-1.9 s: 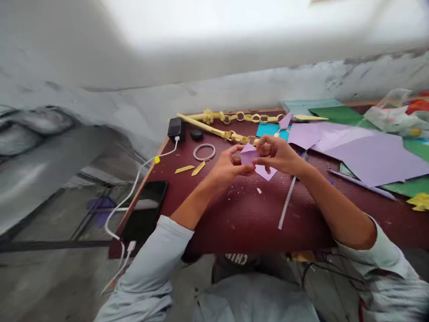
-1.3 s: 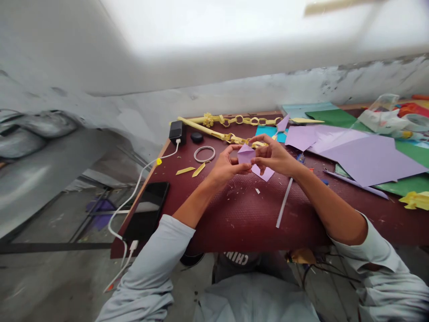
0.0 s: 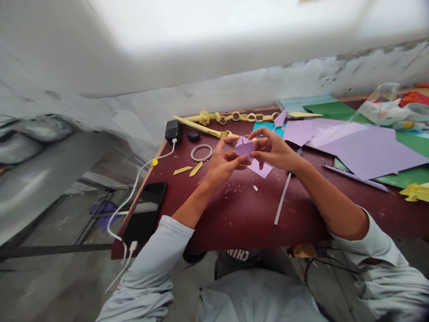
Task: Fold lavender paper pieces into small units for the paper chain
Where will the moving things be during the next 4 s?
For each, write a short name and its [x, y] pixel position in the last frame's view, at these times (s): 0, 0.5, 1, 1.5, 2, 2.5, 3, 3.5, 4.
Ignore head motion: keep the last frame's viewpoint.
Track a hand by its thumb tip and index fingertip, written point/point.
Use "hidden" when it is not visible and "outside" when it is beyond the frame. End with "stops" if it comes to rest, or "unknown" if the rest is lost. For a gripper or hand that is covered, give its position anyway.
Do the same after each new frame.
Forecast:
small folded lavender paper piece: [245, 147] [243, 145] [237, 143] [241, 146] [244, 152] [243, 153] [241, 156] [247, 156] [248, 154]
left hand: [252, 155]/[238, 141] [249, 150]/[243, 150] [245, 148]/[235, 154] [242, 144]/[238, 143] [248, 154]/[242, 151] [251, 157]/[245, 154] [253, 161]/[245, 153] [249, 155]/[241, 152] [244, 151]/[240, 151]
right hand: [248, 156]/[250, 141] [245, 154]/[249, 139] [241, 157]/[246, 132] [246, 154]/[249, 137] [249, 152]/[246, 140] [248, 153]/[247, 142] [247, 156]/[245, 146] [248, 153]/[250, 150] [250, 148]/[252, 148]

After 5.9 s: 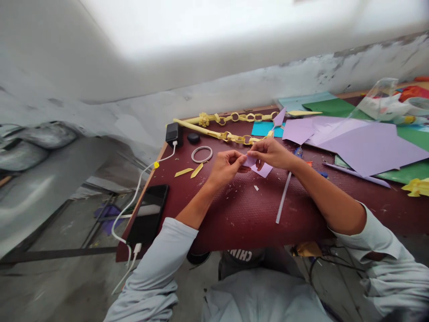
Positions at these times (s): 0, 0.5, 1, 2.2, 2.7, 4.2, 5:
small folded lavender paper piece: [250, 160] [251, 163] [246, 155] [244, 152] [244, 153] [244, 153] [246, 157]
right hand: [245, 156]/[250, 160] [249, 158]/[254, 163] [251, 163]/[246, 152] [246, 154]/[250, 150] [247, 153]/[248, 146] [245, 156]/[245, 140] [244, 153]/[246, 143]

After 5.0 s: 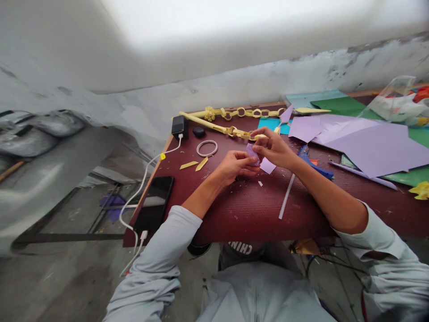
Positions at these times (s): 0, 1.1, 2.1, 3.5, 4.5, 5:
left hand: [261, 157]/[257, 161] [252, 146]/[246, 151] [255, 150]/[254, 155] [256, 151]/[252, 157] [258, 156]/[254, 161] [252, 150]/[249, 157]
right hand: [251, 148]/[252, 138] [249, 152]/[255, 153] [249, 150]/[252, 151] [253, 152]/[258, 154] [256, 156]/[269, 157] [261, 150]/[258, 142]

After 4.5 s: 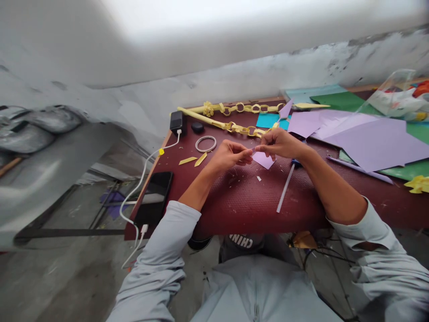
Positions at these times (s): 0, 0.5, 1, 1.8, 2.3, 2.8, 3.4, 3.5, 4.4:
small folded lavender paper piece: [252, 150] [252, 142] [251, 145] [251, 148] [251, 146] [245, 144] [245, 146] [245, 146] [248, 148]
left hand: [256, 150]/[252, 156] [251, 145]/[248, 152] [254, 147]/[251, 152] [253, 143]/[251, 152] [252, 146]/[246, 154] [241, 136]/[239, 140] [247, 146]/[244, 142] [247, 146]/[245, 147] [253, 150]/[249, 149]
right hand: [254, 151]/[268, 152] [259, 144]/[257, 137] [255, 146]/[261, 150] [252, 147]/[260, 150] [254, 145]/[262, 149] [256, 143]/[266, 149] [257, 144]/[265, 149] [257, 145]/[265, 149] [254, 147]/[261, 152]

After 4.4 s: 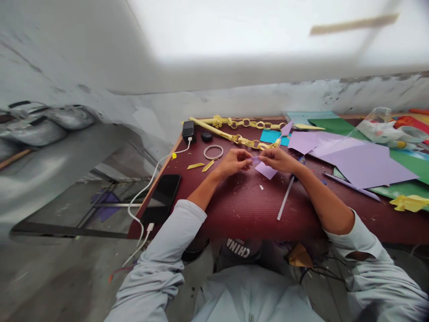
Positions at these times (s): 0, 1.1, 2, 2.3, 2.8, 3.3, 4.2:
small folded lavender paper piece: [255, 159] hidden [206, 159] stops
small lavender paper square: [266, 170] [261, 164] [254, 156] [256, 155] [258, 153] [263, 154] [262, 152]
left hand: [257, 161]/[253, 160] [236, 142]/[235, 145] [256, 154]/[253, 155] [261, 159]/[256, 151] [259, 157]/[256, 150] [261, 162]/[259, 153] [259, 158]/[256, 150]
right hand: [258, 159]/[264, 164] [259, 158]/[263, 157] [257, 160]/[260, 160] [260, 154]/[263, 151] [258, 153]/[264, 149] [257, 160]/[259, 151] [259, 159]/[258, 157]

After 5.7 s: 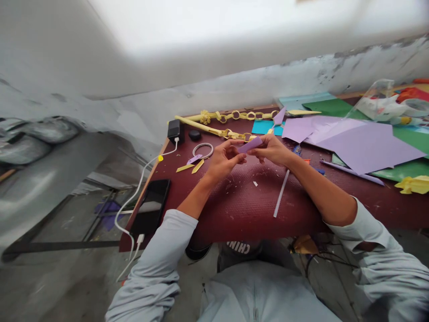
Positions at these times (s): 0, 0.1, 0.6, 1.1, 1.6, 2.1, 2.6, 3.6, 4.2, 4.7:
small lavender paper square: [249, 145] [248, 144] [246, 148] [245, 151] [244, 156] [247, 156] [242, 150] stops
left hand: [250, 156]/[245, 143] [248, 155]/[244, 143] [249, 153]/[245, 145] [240, 149]/[244, 147] [245, 154]/[246, 147] [246, 156]/[245, 144] [245, 155]/[240, 146] [247, 156]/[242, 146] [251, 158]/[243, 148] [252, 160]/[245, 149]
right hand: [246, 153]/[248, 152] [250, 148]/[254, 148] [252, 144]/[254, 142] [250, 148]/[248, 145] [248, 149]/[252, 148] [247, 155]/[247, 148] [247, 163]/[246, 160] [243, 156]/[252, 156] [243, 155]/[248, 150] [243, 155]/[248, 150]

